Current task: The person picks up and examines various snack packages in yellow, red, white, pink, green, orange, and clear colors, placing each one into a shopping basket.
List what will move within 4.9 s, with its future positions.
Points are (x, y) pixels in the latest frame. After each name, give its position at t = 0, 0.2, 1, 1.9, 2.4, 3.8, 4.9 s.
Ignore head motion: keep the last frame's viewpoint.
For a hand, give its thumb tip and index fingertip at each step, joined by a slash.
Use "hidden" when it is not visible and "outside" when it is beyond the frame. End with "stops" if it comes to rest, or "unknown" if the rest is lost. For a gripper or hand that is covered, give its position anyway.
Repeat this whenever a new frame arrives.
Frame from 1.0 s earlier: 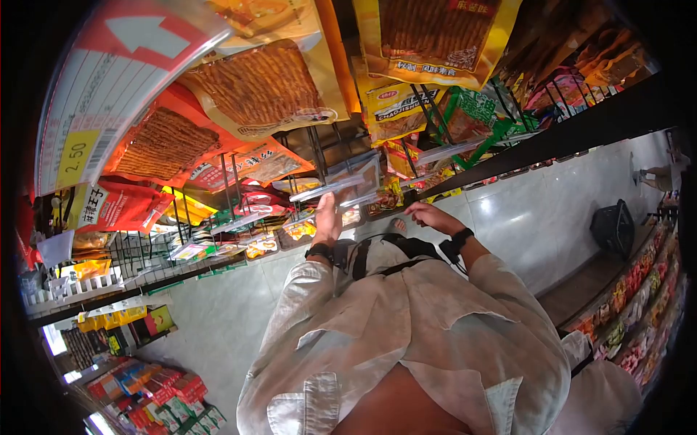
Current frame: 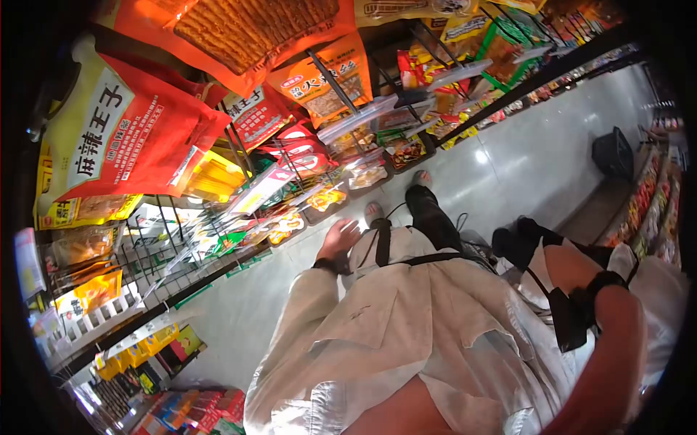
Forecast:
clear packet of orange spicy snack sheets: hidden hidden hidden (403, 370) (403, 370) (449, 296) (434, 344)
left hand: (346, 220)/(352, 220) (336, 244)/(341, 243) (326, 327)/(327, 322) (303, 337)/(307, 336) (307, 334)/(311, 332) (371, 364)/(357, 352) (337, 331)/(339, 328)
right hand: (554, 433)/(559, 428) outside outside outside outside (432, 293)/(435, 289) (441, 352)/(443, 354)

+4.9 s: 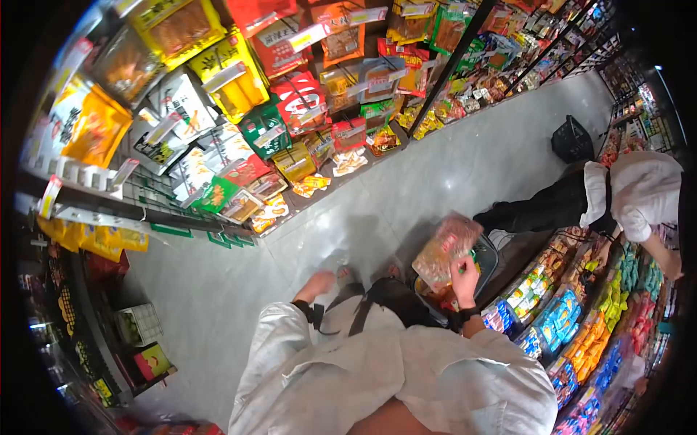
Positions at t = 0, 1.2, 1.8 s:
clear packet of orange spicy snack sheets: (446, 251) (365, 203) (381, 184)
left hand: (332, 276)/(334, 276) (354, 210)/(355, 204) (380, 179)/(377, 179)
right hand: (456, 262)/(460, 264) (393, 191)/(388, 173) (401, 165)/(393, 155)

